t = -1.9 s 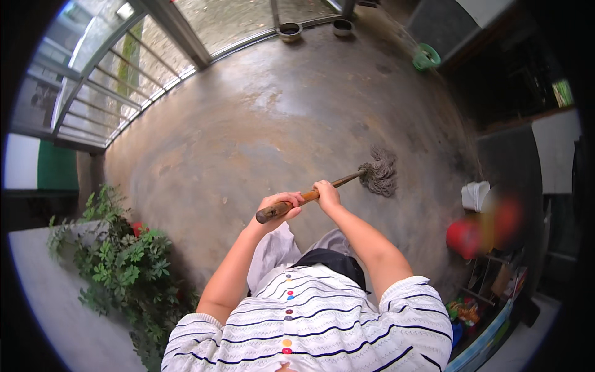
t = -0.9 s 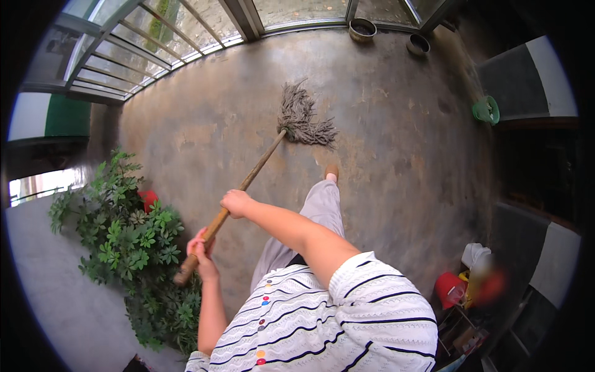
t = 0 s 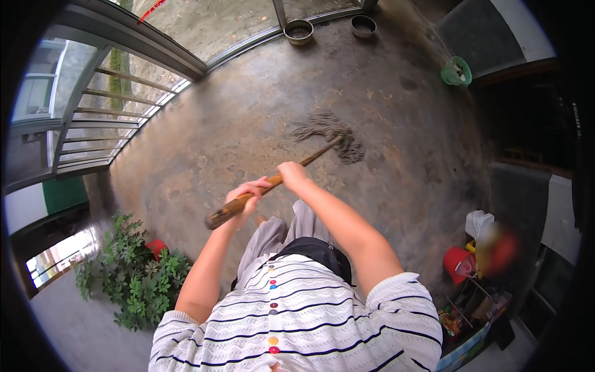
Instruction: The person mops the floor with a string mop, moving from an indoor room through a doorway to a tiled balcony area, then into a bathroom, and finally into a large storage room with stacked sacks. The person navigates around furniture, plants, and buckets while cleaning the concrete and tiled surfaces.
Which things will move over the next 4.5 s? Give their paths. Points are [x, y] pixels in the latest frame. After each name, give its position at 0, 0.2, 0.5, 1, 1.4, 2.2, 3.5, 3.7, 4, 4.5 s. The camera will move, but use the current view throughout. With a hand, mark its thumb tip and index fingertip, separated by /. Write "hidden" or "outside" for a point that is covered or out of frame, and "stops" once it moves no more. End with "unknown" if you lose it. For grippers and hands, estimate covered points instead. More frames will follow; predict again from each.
string mop with wooden handle: [311, 158] [339, 167] [320, 171] [174, 155] [127, 159] [93, 154] [100, 188] [109, 194] [132, 220] [147, 258]
left hand: [259, 199]/[258, 199] [289, 203]/[291, 200] [276, 197]/[278, 191] [147, 193]/[147, 190] [120, 199]/[119, 196] [78, 181]/[78, 180] [74, 213]/[74, 213] [78, 209]/[78, 209] [94, 221]/[95, 221] [112, 240]/[113, 242]
right hand: [282, 175]/[282, 176] [317, 179]/[316, 180] [313, 179]/[311, 177] [187, 170]/[185, 169] [143, 176]/[144, 177] [110, 165]/[109, 164] [101, 199]/[101, 196] [109, 194]/[109, 191] [134, 207]/[134, 204] [151, 239]/[154, 239]

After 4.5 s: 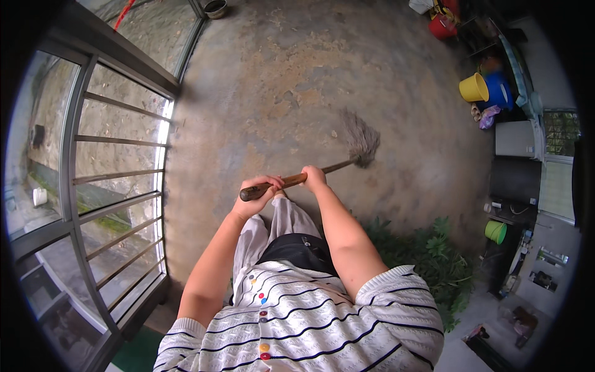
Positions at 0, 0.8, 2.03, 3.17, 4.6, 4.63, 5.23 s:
string mop with wooden handle: [330, 168] [185, 217] [200, 347] outside [215, 362] [213, 362] [213, 371]
left hand: [274, 187]/[277, 188] [162, 277]/[161, 276] outside outside [215, 360]/[214, 359] stops
right hand: [300, 183]/[302, 176] [194, 237]/[191, 235] [219, 345]/[219, 347] outside outside outside outside

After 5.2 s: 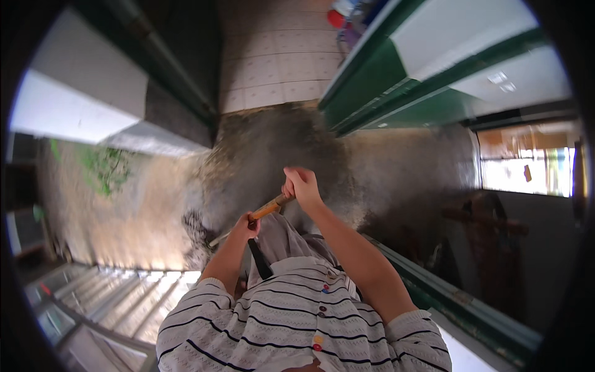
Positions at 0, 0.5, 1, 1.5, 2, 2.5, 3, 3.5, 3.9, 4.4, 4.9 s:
string mop with wooden handle: [244, 223] [335, 176] [356, 145] [371, 154] [389, 146] [367, 153] [432, 154] [416, 185] [308, 141] [271, 27] outside
left hand: [251, 211]/[251, 216] [330, 163]/[330, 169] [353, 134]/[353, 136] [349, 168]/[349, 168] [329, 178]/[327, 169] [327, 163]/[327, 158] [325, 193]/[329, 188] [315, 175]/[320, 179] [288, 139]/[294, 140] [286, 57]/[291, 62] [279, 16]/[282, 21]
right hand: [288, 169]/[292, 184] [418, 145]/[419, 140] [492, 78]/[494, 80] [485, 87]/[492, 81] [397, 169]/[400, 162] [357, 210]/[359, 205] [422, 182]/[423, 183] [392, 188]/[392, 184] [322, 128]/[327, 128] [317, 8]/[311, 24] [292, 5]/outside

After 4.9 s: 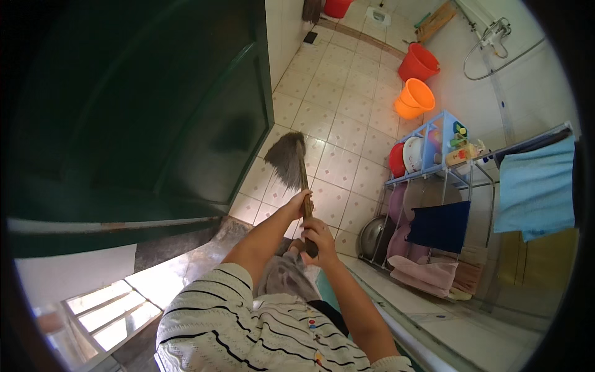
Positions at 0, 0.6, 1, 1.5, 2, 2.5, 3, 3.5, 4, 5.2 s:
string mop with wooden handle: [303, 179] [312, 56] [329, 25] [366, 9] [401, 33] [396, 21] [391, 13] [388, 10] outside [416, 13]
left hand: [312, 192]/[312, 198] [315, 105]/[313, 108] [328, 64]/[326, 67] [355, 49]/[353, 52] [399, 80]/[396, 83] [387, 70]/[384, 72] [382, 62]/[381, 63] [385, 44]/[383, 46] [358, 22]/[356, 23] [374, 73]/[371, 71]
right hand: [300, 252]/[306, 236] [302, 113]/[303, 101] [327, 67]/[324, 58] [369, 33]/[370, 30] [419, 50]/[419, 52] [387, 12]/[390, 13] [395, 11]/[396, 13] [397, 16]/[397, 16] [384, 5]/[383, 4] [376, 18]/[379, 18]

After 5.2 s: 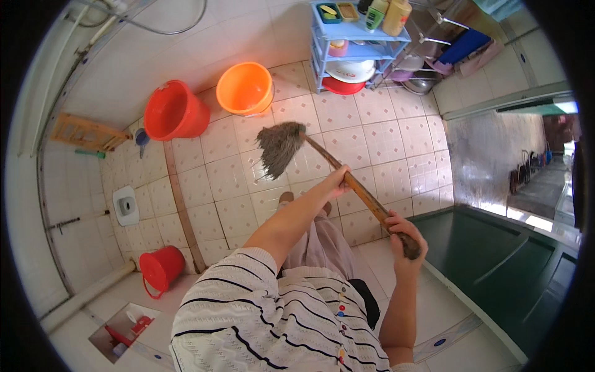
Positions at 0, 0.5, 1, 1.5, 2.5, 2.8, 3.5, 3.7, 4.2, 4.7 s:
string mop with wooden handle: [333, 162] [319, 108] [341, 130] [422, 159] [458, 179] [406, 180] [237, 212] [259, 214] [401, 176] [488, 186]
left hand: [348, 167]/[347, 173] [323, 114]/[322, 123] [349, 150]/[345, 159] [410, 169]/[408, 175] [446, 200]/[441, 201] [410, 195]/[406, 199] [256, 204]/[258, 209] [279, 203]/[282, 209] [404, 182]/[403, 190] [472, 199]/[468, 202]
right hand: [391, 234]/[392, 229] [338, 167]/[339, 160] [395, 200]/[396, 192] [473, 211]/[475, 207] [478, 233]/[478, 229] [471, 243]/[463, 239] [279, 204]/[274, 202] [311, 199]/[307, 198] [473, 188]/[473, 186] [507, 227]/[511, 224]

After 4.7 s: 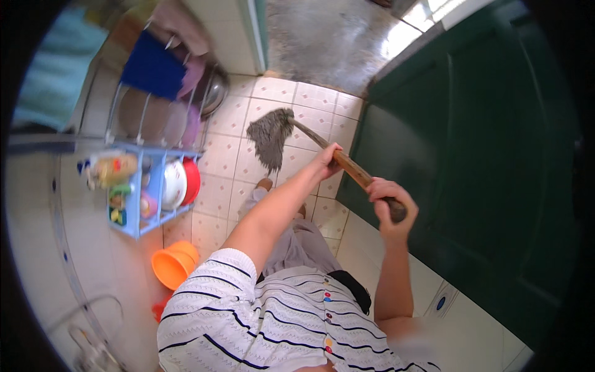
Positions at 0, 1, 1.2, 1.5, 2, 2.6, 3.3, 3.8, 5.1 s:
string mop with wooden handle: [324, 144] [315, 209] [294, 273] [255, 330] [230, 344] [254, 268] [273, 121] [337, 82] outside
left hand: [340, 147]/[341, 152] [312, 203]/[305, 207] [293, 260]/[285, 261] [247, 316]/[241, 313] [217, 325]/[217, 322] [247, 278]/[244, 276] [281, 140]/[276, 146] [342, 121]/[339, 125] outside
right hand: [379, 199]/[377, 197] [305, 279]/[308, 277] [267, 330]/[271, 330] [208, 360]/[210, 360] [195, 354]/[197, 358] [212, 339]/[215, 336] [262, 191]/[267, 186] [350, 127]/[354, 117] outside

